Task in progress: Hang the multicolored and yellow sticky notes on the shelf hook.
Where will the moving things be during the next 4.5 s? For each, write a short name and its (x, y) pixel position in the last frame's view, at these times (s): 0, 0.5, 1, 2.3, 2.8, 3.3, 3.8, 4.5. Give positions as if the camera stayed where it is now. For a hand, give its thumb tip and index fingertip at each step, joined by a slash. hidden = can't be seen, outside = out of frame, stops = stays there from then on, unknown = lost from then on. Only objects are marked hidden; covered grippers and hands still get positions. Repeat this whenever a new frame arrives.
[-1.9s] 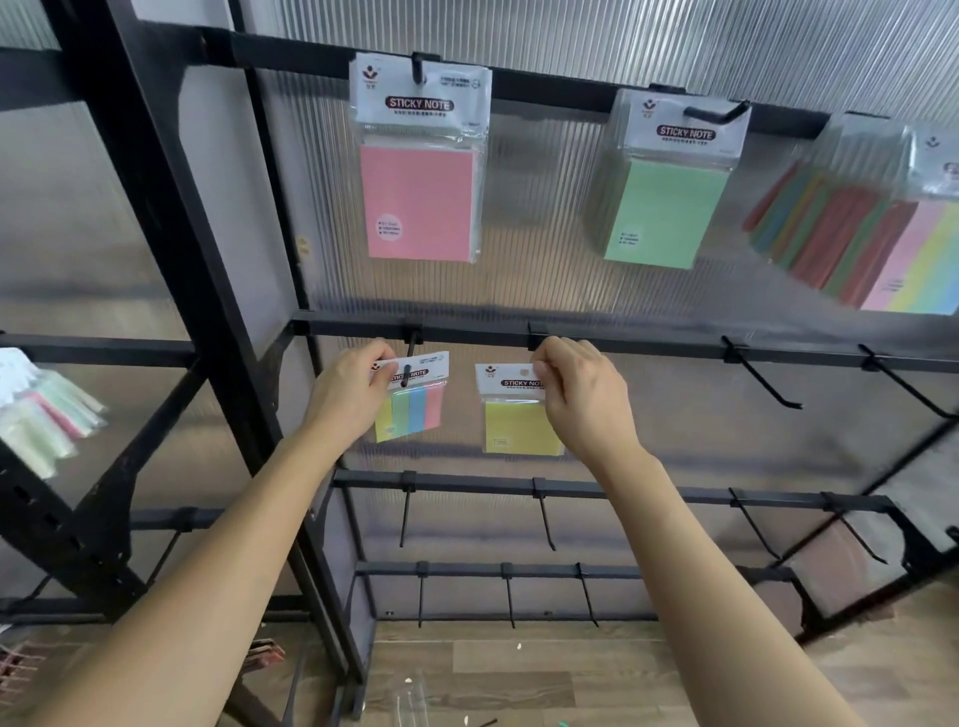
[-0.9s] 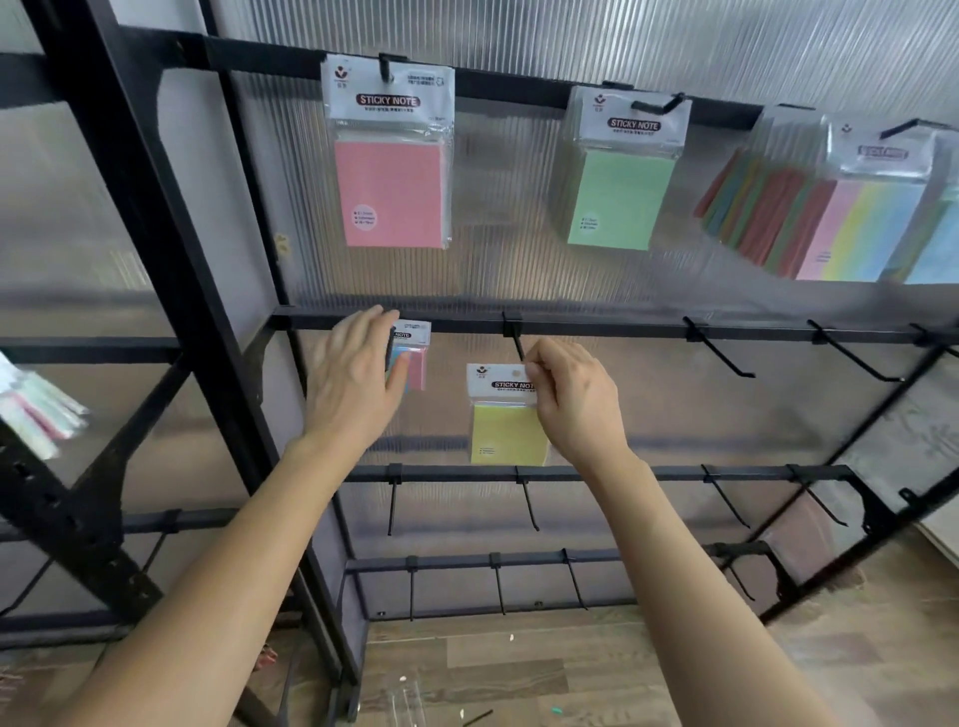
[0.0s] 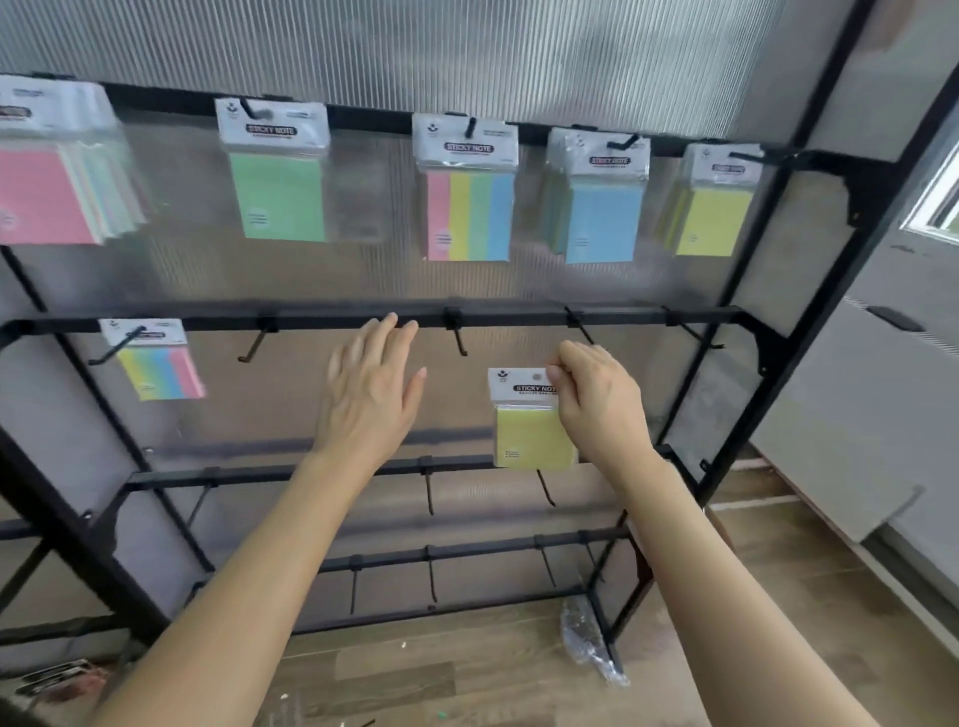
yellow sticky note pack: (530, 418) (629, 369) (701, 280) (681, 206) (693, 204) (693, 204) hidden hidden
left hand: (414, 370)/(403, 328) (543, 345)/(538, 307) (616, 288)/(600, 254) (620, 271)/(599, 238) (621, 325)/(601, 292) (480, 462)/(437, 428) outside outside
right hand: (558, 366)/(562, 377) (678, 317)/(670, 330) (773, 217)/(761, 225) (744, 147)/(746, 136) (700, 294)/(704, 245) (538, 429)/(520, 374) (179, 619)/(129, 530) outside

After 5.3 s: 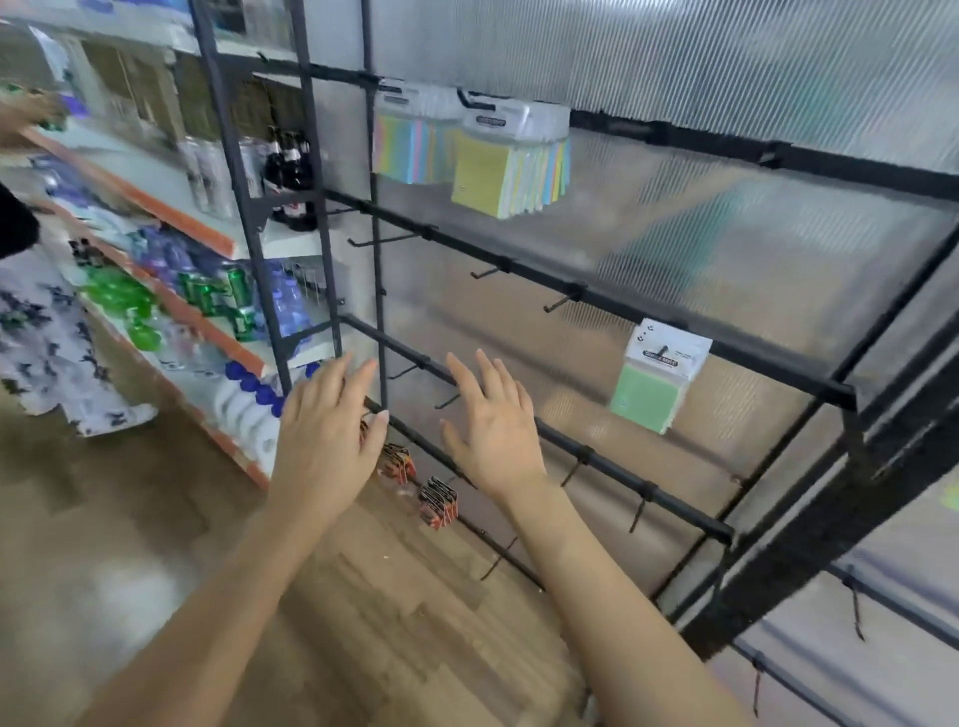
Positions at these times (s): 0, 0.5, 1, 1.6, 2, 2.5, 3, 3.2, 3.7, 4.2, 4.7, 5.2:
multicolored sticky note pack: (402, 135) (402, 135) (402, 135) (402, 135) (399, 128) (382, 127) (348, 117) (346, 131) (425, 258) (563, 436) (838, 673) outside
yellow sticky note pack: (484, 159) (484, 159) (484, 159) (484, 159) (490, 155) (476, 154) (457, 139) (457, 169) (492, 321) (637, 519) outside outside
left hand: (381, 410)/(365, 372) (330, 300)/(324, 265) (372, 191)/(370, 156) (382, 99)/(393, 79) (393, 86)/(395, 81) (383, 81)/(387, 83) (352, 66)/(356, 71) (355, 81)/(359, 87) (442, 220)/(439, 224) (592, 389)/(583, 392) (891, 596)/(884, 601) outside
right hand: (444, 414)/(454, 347) (386, 305)/(398, 249) (434, 221)/(443, 171) (505, 128)/(519, 98) (516, 111)/(527, 106) (509, 112)/(508, 111) (493, 85)/(491, 90) (492, 122)/(491, 126) (527, 292)/(521, 296) (709, 532)/(689, 521) outside outside

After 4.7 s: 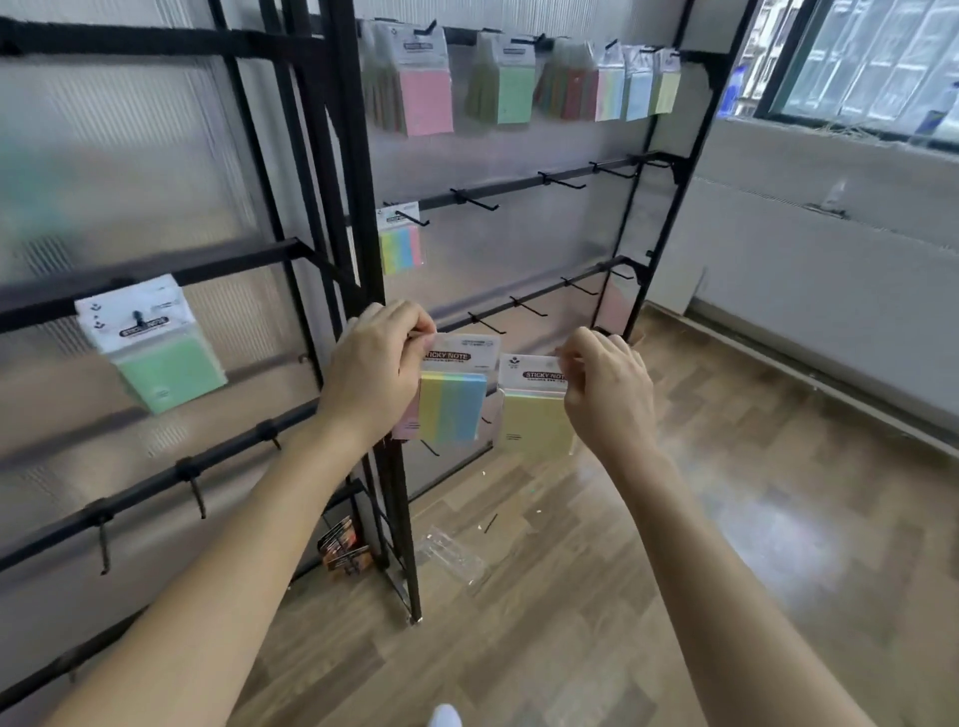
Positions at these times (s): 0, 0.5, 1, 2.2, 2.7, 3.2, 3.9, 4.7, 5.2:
multicolored sticky note pack: (448, 390) (488, 275) (453, 259) (415, 252) (402, 241) stops
yellow sticky note pack: (535, 405) (559, 274) (514, 251) (483, 231) (482, 222) (505, 231) (624, 229) (716, 168) (708, 108)
left hand: (427, 332)/(427, 338) (474, 233)/(473, 239) (441, 224)/(443, 225) (400, 219)/(397, 222) (384, 209)/(374, 209) (448, 206)/(430, 185) (560, 202)/(547, 181) (669, 153)/(659, 134) (665, 109)/(657, 87)
right hand: (578, 369)/(568, 369) (594, 247)/(588, 249) (531, 220)/(528, 226) (488, 202)/(488, 209) (486, 192)/(484, 206) (512, 205)/(510, 212) (635, 205)/(631, 210) (721, 143)/(721, 149) (714, 81)/(710, 85)

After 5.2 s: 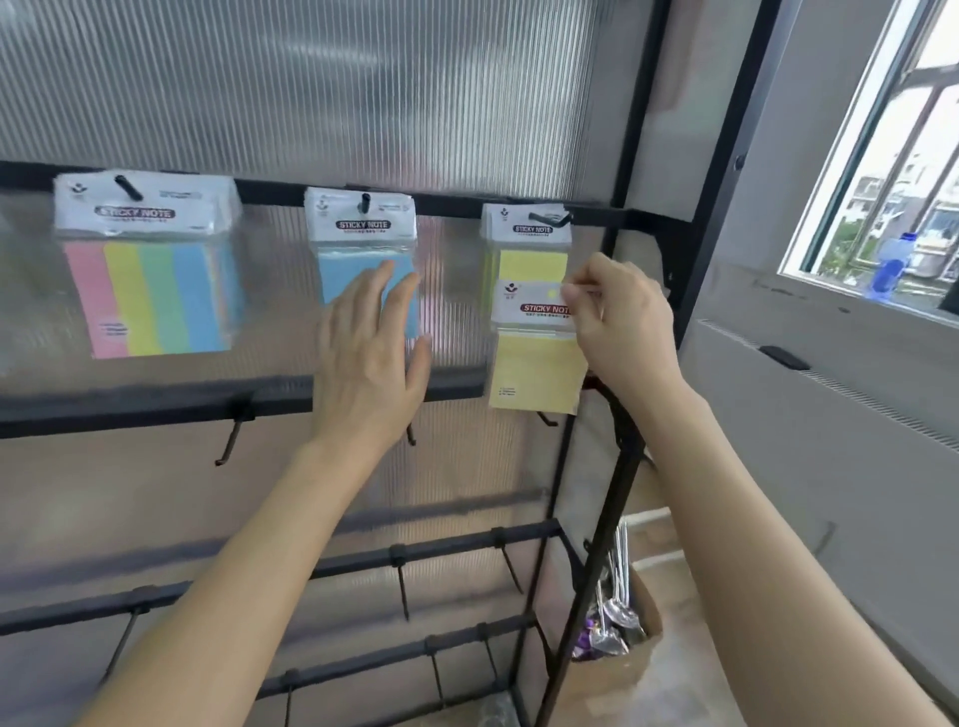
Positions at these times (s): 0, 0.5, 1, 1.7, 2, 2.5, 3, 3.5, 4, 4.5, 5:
yellow sticky note pack: (536, 348) (559, 273) (550, 274) (551, 269) (551, 269) hidden hidden hidden hidden hidden hidden
left hand: (415, 333)/(401, 282) (445, 330)/(423, 279) (437, 333)/(414, 280) (433, 379)/(402, 328) (389, 468)/(346, 419) outside unknown
right hand: (574, 283)/(567, 291) (596, 207)/(575, 215) (568, 210)/(557, 215) (545, 337)/(560, 274) (479, 440)/(475, 370) (135, 685)/(104, 594) outside unknown

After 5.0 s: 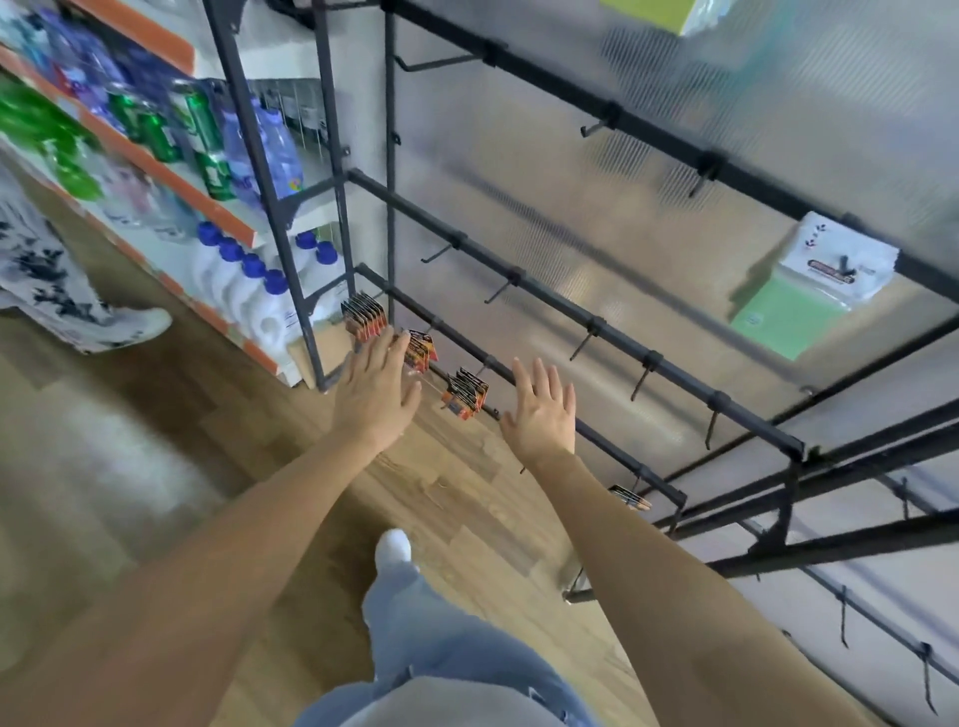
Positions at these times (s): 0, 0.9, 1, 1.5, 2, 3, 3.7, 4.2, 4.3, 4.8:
multicolored sticky note pack: hidden outside outside outside outside outside outside (520, 120) (545, 176) (840, 453)
yellow sticky note pack: hidden outside outside outside outside outside outside (611, 255) (626, 306) (957, 632)
left hand: (417, 371)/(403, 320) (442, 138)/(466, 85) (436, 108)/(462, 52) outside outside outside outside (540, 12)/(536, 27) (574, 80)/(566, 92) (910, 391)/(885, 390)
right hand: (507, 403)/(520, 350) (516, 194)/(546, 147) (523, 179)/(556, 125) (653, 6)/outside outside outside outside (686, 217)/(675, 223) (707, 279)/(689, 281) outside

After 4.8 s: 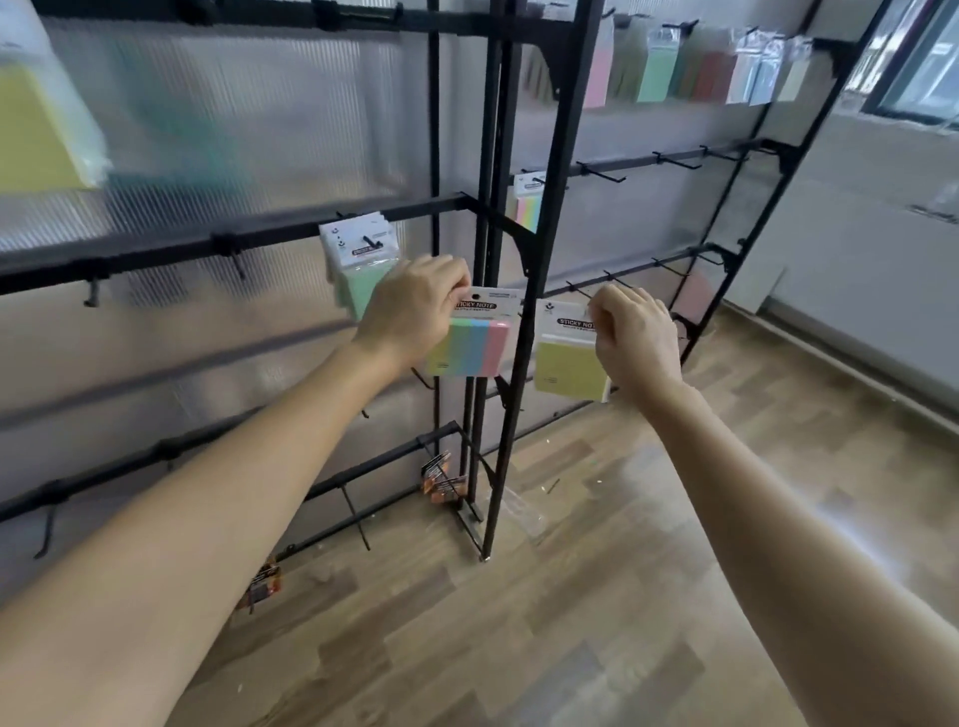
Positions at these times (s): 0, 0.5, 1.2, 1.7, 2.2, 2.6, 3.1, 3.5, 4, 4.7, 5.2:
multicolored sticky note pack: (475, 334) (625, 311) (639, 241) (583, 220) (561, 216) (552, 216) (536, 204) (536, 204) (536, 204) (536, 204) hidden
yellow sticky note pack: (572, 351) (690, 328) (699, 247) (645, 219) (628, 216) (617, 215) (607, 213) (611, 214) (664, 220) (779, 202) (792, 155)
left hand: (461, 285)/(455, 294) (628, 262)/(622, 269) (638, 201)/(634, 210) (581, 187)/(579, 195) (560, 181)/(556, 189) (550, 183)/(547, 192) (530, 172)/(528, 177) (542, 167)/(531, 162) (624, 172)/(613, 152) (749, 158)/(739, 138) (774, 132)/(774, 108)
right hand: (604, 312)/(598, 321) (732, 295)/(725, 301) (726, 218)/(725, 225) (664, 188)/(661, 195) (644, 186)/(642, 193) (631, 181)/(628, 191) (620, 181)/(619, 189) (627, 182)/(623, 193) (683, 191)/(682, 198) (794, 177)/(806, 178) (816, 129)/(811, 136)

